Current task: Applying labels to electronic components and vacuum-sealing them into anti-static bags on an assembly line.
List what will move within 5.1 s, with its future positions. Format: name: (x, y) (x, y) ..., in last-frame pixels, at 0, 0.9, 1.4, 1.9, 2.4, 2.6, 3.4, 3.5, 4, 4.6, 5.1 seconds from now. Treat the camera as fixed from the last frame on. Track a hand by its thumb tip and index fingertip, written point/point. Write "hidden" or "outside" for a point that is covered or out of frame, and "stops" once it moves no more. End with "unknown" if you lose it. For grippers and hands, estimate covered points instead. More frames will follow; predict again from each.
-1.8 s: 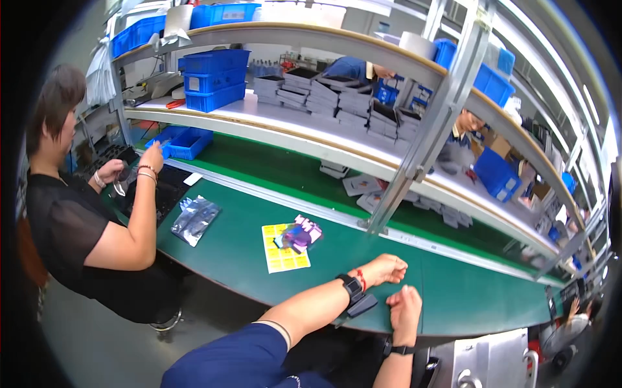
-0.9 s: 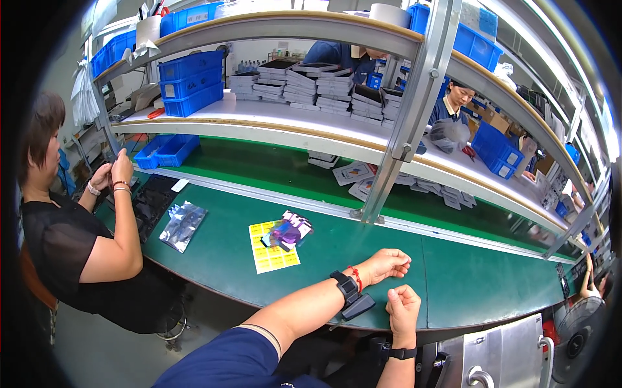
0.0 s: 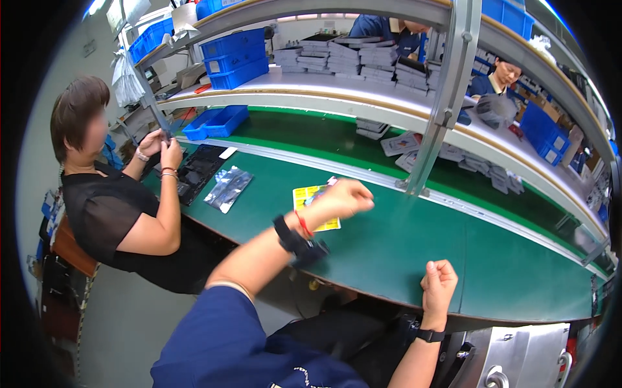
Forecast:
stack of purple and white protective films: (336, 196) (338, 194) (340, 193) (319, 179) (297, 212) (288, 212) (289, 211) (289, 211) (300, 212) (328, 232) (316, 224)
small bunch of blue and purple films: (320, 204) (320, 204) (320, 204) (320, 204) (330, 206) (329, 210) (317, 260) (318, 264) (355, 237) (367, 232) hidden
left hand: (371, 206)/(370, 200) (343, 202)/(328, 200) (341, 200)/(330, 197) (322, 181)/(324, 181) (299, 211)/(306, 204) (291, 212)/(299, 206) (291, 212)/(300, 205) (292, 212)/(300, 205) (304, 216)/(312, 207) (339, 244)/(348, 227) (320, 217)/(338, 214)
right hand: (430, 263)/(431, 272) (430, 262)/(430, 271) (429, 261)/(429, 271) (422, 260)/(424, 269) (326, 222)/(342, 200) (311, 232)/(331, 199) (310, 284)/(313, 236) (318, 285)/(312, 245) (350, 234)/(344, 225) (362, 219)/(360, 221) (322, 253)/(326, 219)

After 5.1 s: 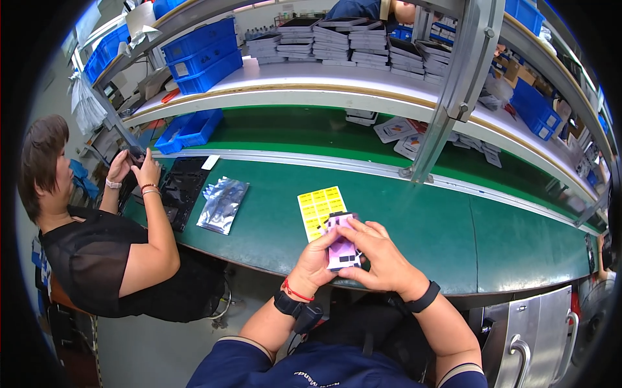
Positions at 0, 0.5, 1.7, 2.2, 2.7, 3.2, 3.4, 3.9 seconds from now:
stack of purple and white protective films: (342, 242) (294, 228) (314, 121) (314, 117) (313, 114) stops
yellow label sheet: (322, 213) (319, 262) (310, 127) (313, 123) (318, 118) (323, 112) stops
left hand: (334, 225)/(350, 218) (285, 222)/(293, 210) (298, 114)/(299, 111) (286, 106)/(289, 99) (297, 113)/(300, 105) (419, 227)/(429, 234) (460, 248)/(468, 249) (456, 232)/(461, 233)
right hand: (347, 266)/(345, 230) (338, 297)/(334, 277) (429, 277)/(440, 268) (423, 282)/(440, 275) (422, 278)/(440, 270) (422, 267)/(441, 253) stops

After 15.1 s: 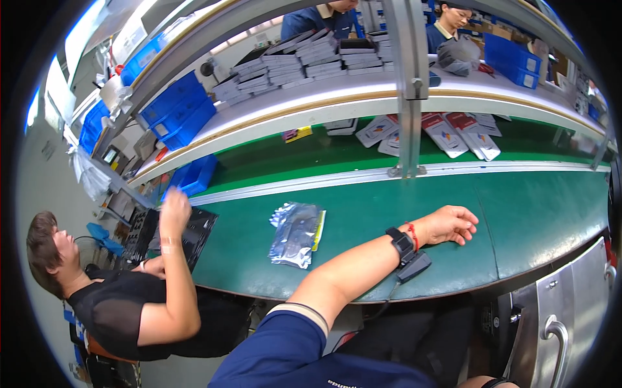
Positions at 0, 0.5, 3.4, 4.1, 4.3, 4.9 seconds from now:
left hand: (469, 224)/(473, 224) (466, 221)/(472, 222) (463, 222)/(468, 220) (457, 220)/(462, 220) (457, 219)/(462, 219) (471, 226)/(473, 225)

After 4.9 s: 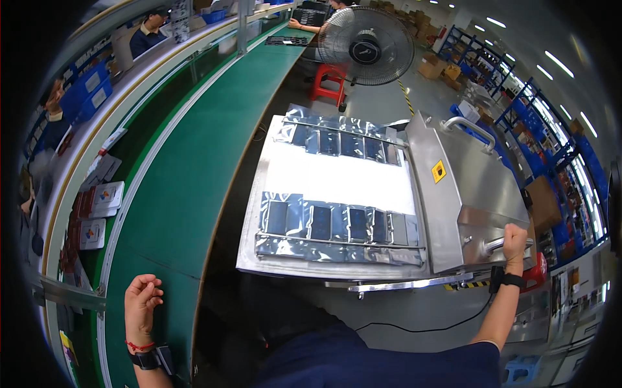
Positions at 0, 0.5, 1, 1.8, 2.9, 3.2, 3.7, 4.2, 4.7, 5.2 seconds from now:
bunch of silver anti-static bags with components: (338, 227) (338, 227) (338, 227) (343, 237) (347, 229) (346, 217) (350, 218) (307, 215) (195, 311) (172, 348)
left hand: (150, 283)/(151, 278) (264, 222)/(260, 210) (265, 222)/(251, 205) (311, 212)/(293, 206) (332, 236)/(310, 217) (348, 223)/(318, 199) (353, 224)/(323, 199) (311, 219)/(319, 213) (189, 316)/(187, 301) (164, 357)/(168, 352)
right hand: (508, 225)/(509, 236) (467, 250)/(472, 249) (356, 276)/(359, 254) (371, 242)/(393, 224) (372, 231)/(384, 212) (370, 234)/(371, 211) (373, 211)/(363, 202) (319, 214)/(316, 184) (353, 134)/(364, 125) (361, 121)/(359, 121)

